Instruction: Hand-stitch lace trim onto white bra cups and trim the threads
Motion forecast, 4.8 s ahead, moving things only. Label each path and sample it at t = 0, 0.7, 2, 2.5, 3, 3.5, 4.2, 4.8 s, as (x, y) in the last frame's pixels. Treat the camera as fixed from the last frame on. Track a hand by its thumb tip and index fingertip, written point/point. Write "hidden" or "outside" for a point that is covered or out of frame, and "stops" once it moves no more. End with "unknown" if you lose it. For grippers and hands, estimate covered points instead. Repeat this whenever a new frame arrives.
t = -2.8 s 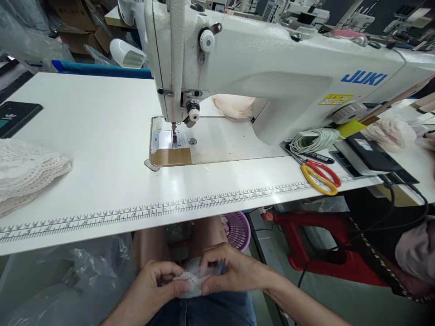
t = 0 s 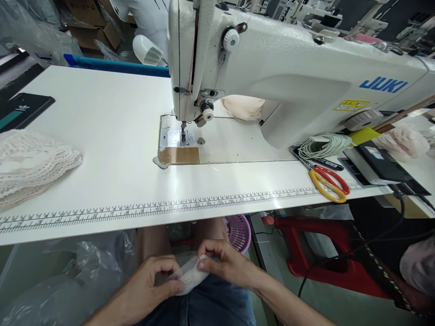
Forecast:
white lace-trimmed bra cup: (190, 273) (190, 283) (189, 281) (190, 283) (186, 290) (187, 286) (186, 284) (187, 290)
left hand: (187, 281)/(178, 289) (182, 302)/(179, 296) (174, 301)/(182, 291) (186, 294)/(183, 297) (180, 303)/(173, 306) (184, 292)/(179, 297) (180, 295)/(178, 298) (187, 298)/(177, 300)
right hand: (195, 269)/(199, 267) (199, 278)/(202, 271) (203, 266)/(201, 267) (193, 284)/(192, 280) (189, 298)/(190, 291) (190, 303)/(192, 283) (185, 293)/(189, 288) (186, 300)/(188, 294)

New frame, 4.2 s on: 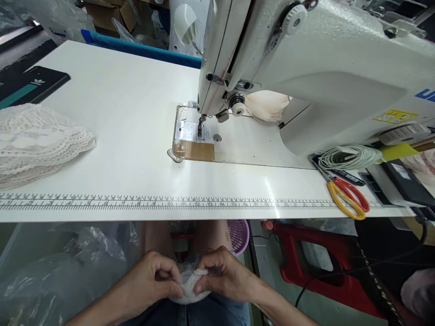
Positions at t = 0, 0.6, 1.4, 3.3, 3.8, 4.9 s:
white lace-trimmed bra cup: (190, 283) (191, 289) (189, 297) (189, 300) (190, 295) (187, 299)
left hand: (184, 293)/(182, 296) (191, 297)/(181, 298) (191, 302)/(183, 297) unknown
right hand: (191, 293)/(193, 287) (191, 301)/(192, 293) (191, 307)/(194, 293) (191, 309)/(191, 300) (188, 316)/(191, 296) (191, 300)/(194, 297)

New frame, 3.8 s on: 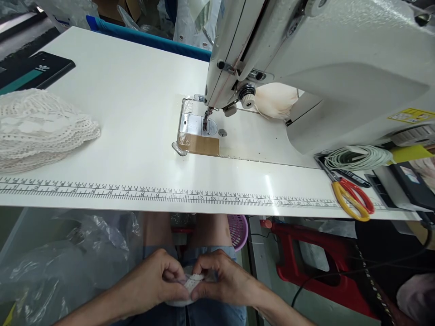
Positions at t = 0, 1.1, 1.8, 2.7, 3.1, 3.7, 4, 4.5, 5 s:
left hand: (187, 294)/(175, 298) (180, 303)/(178, 303) (180, 303)/(180, 302) (185, 300)/(184, 300) (192, 295)/(190, 295) (183, 301)/(181, 293) (179, 300)/(176, 294) (189, 296)/(182, 293) (187, 294)/(180, 302)
right hand: (189, 305)/(192, 287) (191, 290)/(194, 287) (185, 299)/(192, 287) (190, 291)/(197, 285) (191, 290)/(195, 287) (198, 281)/(201, 278) (197, 280)/(199, 278) (194, 292)/(198, 282) (191, 290)/(196, 285)

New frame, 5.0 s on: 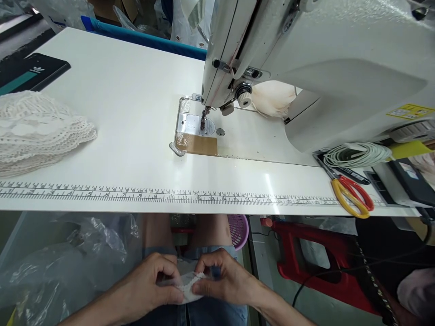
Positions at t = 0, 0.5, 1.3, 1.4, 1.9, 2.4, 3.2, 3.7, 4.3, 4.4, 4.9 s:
white lace-trimmed bra cup: (188, 285) (186, 287) (189, 292) (187, 292) (189, 294) (192, 298) hidden hidden (204, 289) (202, 289) (198, 283)
scissors with red and yellow handles: (345, 190) (345, 190) (345, 190) (345, 190) (345, 190) (345, 190) (345, 190) (345, 192) (254, 292) (243, 293) (235, 288)
left hand: (187, 296)/(180, 303) (182, 292)/(170, 296) (189, 309)/(182, 291) (188, 301)/(181, 290) (191, 299)/(179, 293) (200, 293)/(187, 292) unknown
right hand: (191, 292)/(196, 286) (191, 287)/(193, 285) (188, 300)/(189, 297) (190, 297)/(190, 294) (193, 296)/(195, 290) (197, 295)/(200, 289) (230, 288)/(231, 287) (355, 197)/(352, 191) outside/(253, 275) outside/(240, 281) (239, 319)/(232, 280)

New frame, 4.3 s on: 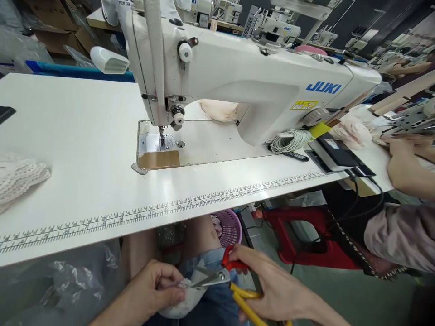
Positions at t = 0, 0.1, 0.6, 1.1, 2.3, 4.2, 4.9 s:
white lace-trimmed bra cup: (186, 296) (184, 297) (180, 292) (178, 290) (180, 291) (190, 273) (177, 280)
scissors with red and yellow handles: (235, 283) (227, 288) (221, 286) (222, 285) (219, 289) (287, 171) (282, 168)
left hand: (192, 293)/(184, 296) (189, 296)/(181, 299) (182, 288)/(174, 296) (182, 286)/(175, 295) (183, 286)/(177, 296) (188, 272)/(184, 274) (188, 275)/(183, 281)
right hand: (240, 318)/(230, 267) (230, 325)/(221, 277) (226, 315)/(217, 279) (230, 308)/(219, 280) (225, 315)/(218, 287) (286, 174)/(285, 169) (176, 286)/(184, 268)

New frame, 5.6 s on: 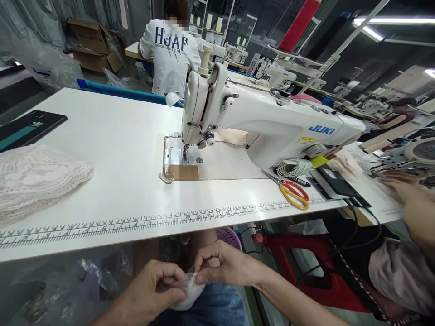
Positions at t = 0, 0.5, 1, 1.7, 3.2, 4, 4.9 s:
white lace-trimmed bra cup: (189, 292) (196, 298) (197, 293) (199, 300) (202, 295) (198, 299) (199, 301)
scissors with red and yellow handles: (290, 191) (290, 191) (290, 191) (290, 191) (278, 257) (235, 292) (235, 295)
left hand: (187, 294)/(188, 297) (197, 295)/(193, 296) (190, 296)/(190, 297) (205, 294)/(194, 299) stops
right hand: (193, 287)/(195, 280) (199, 295)/(199, 285) (202, 285)/(205, 282) (203, 291)/(204, 287) (273, 271)/(264, 245) (240, 317)/(233, 292) (240, 320)/(233, 295)

